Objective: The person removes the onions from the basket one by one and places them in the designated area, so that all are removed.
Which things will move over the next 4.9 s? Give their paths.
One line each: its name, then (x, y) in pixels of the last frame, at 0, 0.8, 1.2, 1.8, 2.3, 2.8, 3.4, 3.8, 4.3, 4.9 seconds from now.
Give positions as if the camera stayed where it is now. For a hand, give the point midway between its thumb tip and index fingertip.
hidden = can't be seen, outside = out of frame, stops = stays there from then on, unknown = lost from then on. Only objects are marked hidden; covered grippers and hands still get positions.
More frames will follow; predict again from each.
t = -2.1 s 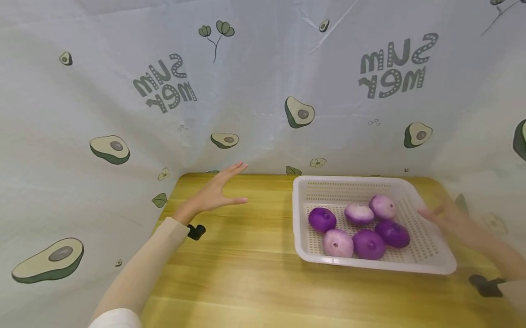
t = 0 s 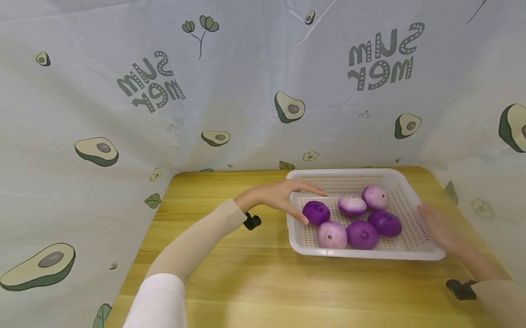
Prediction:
pale purple onion: (332, 236) (332, 236) (332, 236) (332, 236) (331, 238) (331, 237) (335, 225) (335, 216) (328, 211) (304, 206)
left hand: (327, 211) (342, 228) (347, 230) (345, 233) (345, 239) (345, 242) (350, 228) (350, 216) (342, 210) (317, 204)

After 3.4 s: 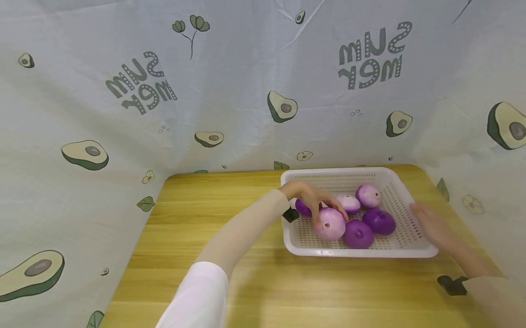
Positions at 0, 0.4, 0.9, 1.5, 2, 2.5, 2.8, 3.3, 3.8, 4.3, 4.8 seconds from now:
pale purple onion: (330, 224) (329, 214) (322, 210) (297, 205) (266, 200) (250, 201) (240, 201) (228, 199) (221, 198) stops
left hand: (345, 227) (343, 214) (336, 208) (310, 203) (278, 198) (261, 199) (250, 198) (238, 197) (232, 195) stops

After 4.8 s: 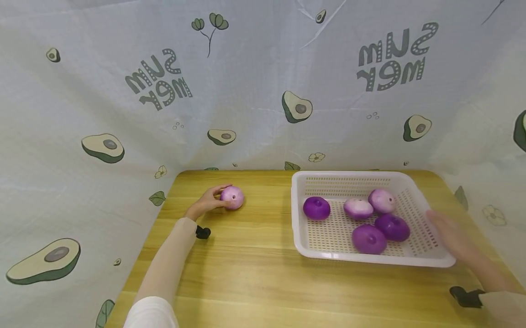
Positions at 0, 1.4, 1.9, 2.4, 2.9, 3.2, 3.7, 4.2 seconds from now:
left hand: (241, 195) (257, 171) (282, 169) (315, 176) (350, 197) (362, 211) (382, 227) (384, 236)

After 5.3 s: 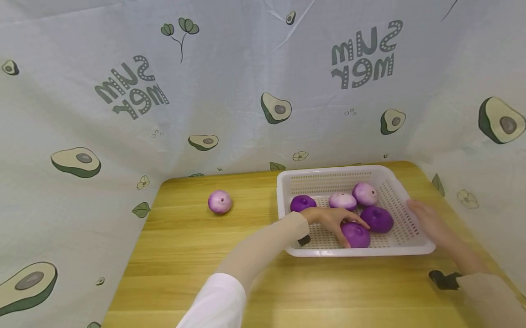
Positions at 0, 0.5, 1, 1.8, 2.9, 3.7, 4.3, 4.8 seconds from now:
dark purple onion: (355, 236) (357, 234) (352, 217) (305, 185) (244, 182) (209, 189) (186, 203) (185, 208)
left hand: (370, 240) (373, 238) (367, 220) (320, 186) (257, 180) (221, 186) (198, 201) (196, 206)

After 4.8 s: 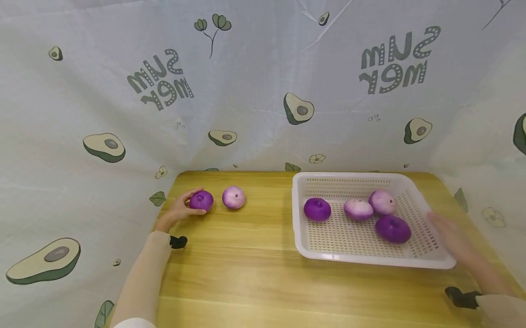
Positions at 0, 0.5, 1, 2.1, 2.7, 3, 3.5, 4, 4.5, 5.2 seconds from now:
pale purple onion: (358, 210) (358, 210) (358, 210) (358, 210) (358, 210) (358, 210) (358, 210) (358, 210) (361, 208) (363, 199)
left hand: (212, 201) (213, 202) (210, 189) (292, 164) (339, 176) (352, 182) (368, 193) (375, 202) (375, 212) (378, 201)

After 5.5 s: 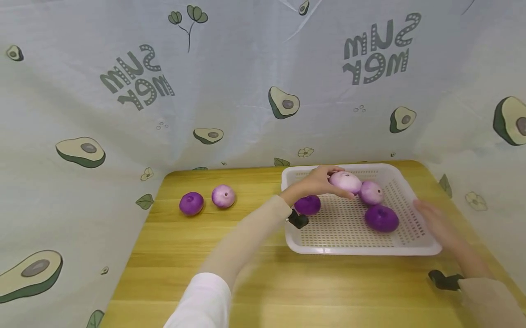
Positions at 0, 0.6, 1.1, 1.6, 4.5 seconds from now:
pale purple onion: (345, 184) (319, 182) (297, 185) (256, 194) (201, 226)
left hand: (360, 184) (333, 181) (309, 184) (270, 193) (251, 182)

